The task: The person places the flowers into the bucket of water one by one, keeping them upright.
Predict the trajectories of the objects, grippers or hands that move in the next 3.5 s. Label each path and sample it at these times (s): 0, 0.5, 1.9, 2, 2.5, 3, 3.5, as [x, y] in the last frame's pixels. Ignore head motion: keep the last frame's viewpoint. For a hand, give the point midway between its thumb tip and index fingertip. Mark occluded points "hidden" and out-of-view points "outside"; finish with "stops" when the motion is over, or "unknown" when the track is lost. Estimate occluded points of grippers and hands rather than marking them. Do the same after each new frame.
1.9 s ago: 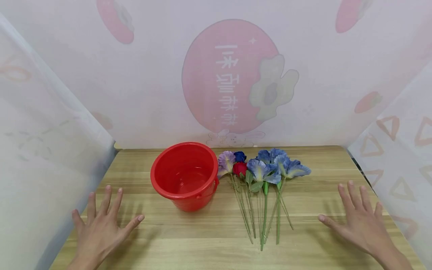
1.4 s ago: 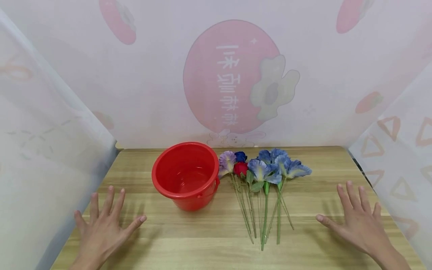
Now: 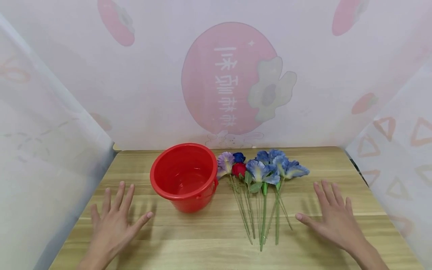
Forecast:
blue iris flower: [260, 173] [260, 173] [260, 173] [260, 173] [260, 173] [263, 167] [262, 152]
left hand: [136, 196] [136, 187] [142, 168] [143, 170] [146, 172] stops
right hand: [297, 196] [276, 194] [251, 190] [251, 191] [250, 195] [254, 190] [253, 176]

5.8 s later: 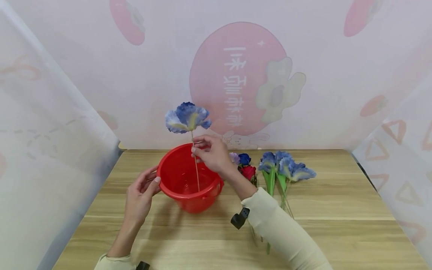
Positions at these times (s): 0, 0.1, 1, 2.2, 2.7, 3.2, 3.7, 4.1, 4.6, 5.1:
blue iris flower: hidden [188, 122] [174, 138] [174, 141] stops
purple iris flower: [234, 158] [234, 158] [234, 158] [234, 158] [234, 158] [234, 158] [234, 158] [234, 158] [231, 163] [239, 147]

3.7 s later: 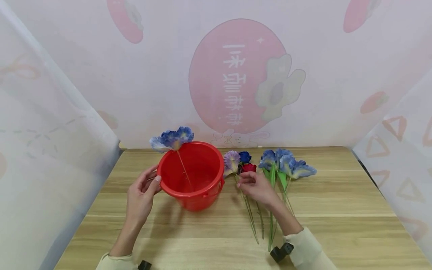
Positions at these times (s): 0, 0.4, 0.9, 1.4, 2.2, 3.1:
purple iris flower: [232, 162] [232, 162] [231, 160] [238, 145] [229, 101] [208, 87]
right hand: [231, 179] [231, 182] [231, 183] [234, 166] [223, 129] [203, 115]

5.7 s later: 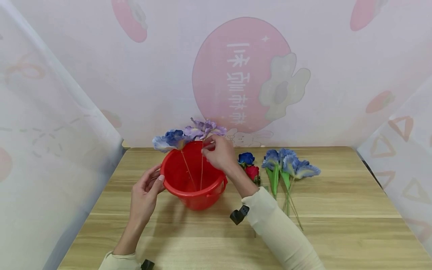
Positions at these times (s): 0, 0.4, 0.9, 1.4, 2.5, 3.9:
blue iris flower: [275, 159] [275, 159] [275, 159] [275, 159] [275, 159] [285, 141]
right hand: [195, 147] [198, 148] [220, 144] [251, 149] [282, 176] [283, 174]

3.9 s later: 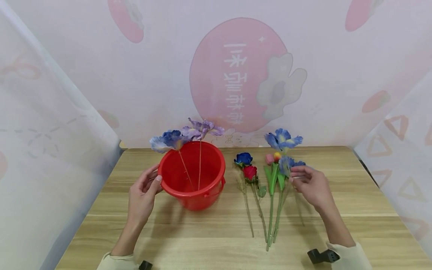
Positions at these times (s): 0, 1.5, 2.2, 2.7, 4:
blue iris flower: [283, 141] [221, 91] [185, 101] [184, 111] [180, 125]
right hand: [281, 174] [218, 134] [187, 138] [185, 144] [184, 156]

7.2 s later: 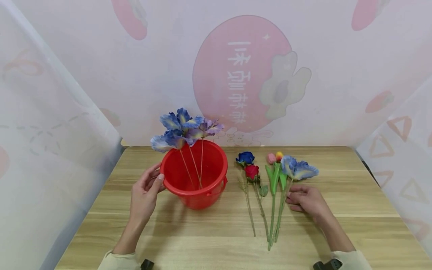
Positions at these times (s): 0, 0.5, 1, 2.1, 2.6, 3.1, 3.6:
blue iris flower: [298, 170] [298, 169] [296, 164] [293, 116] [260, 88] [225, 79] [208, 76]
right hand: [280, 191] [280, 191] [280, 186] [272, 147] [243, 126] [214, 120] [200, 116]

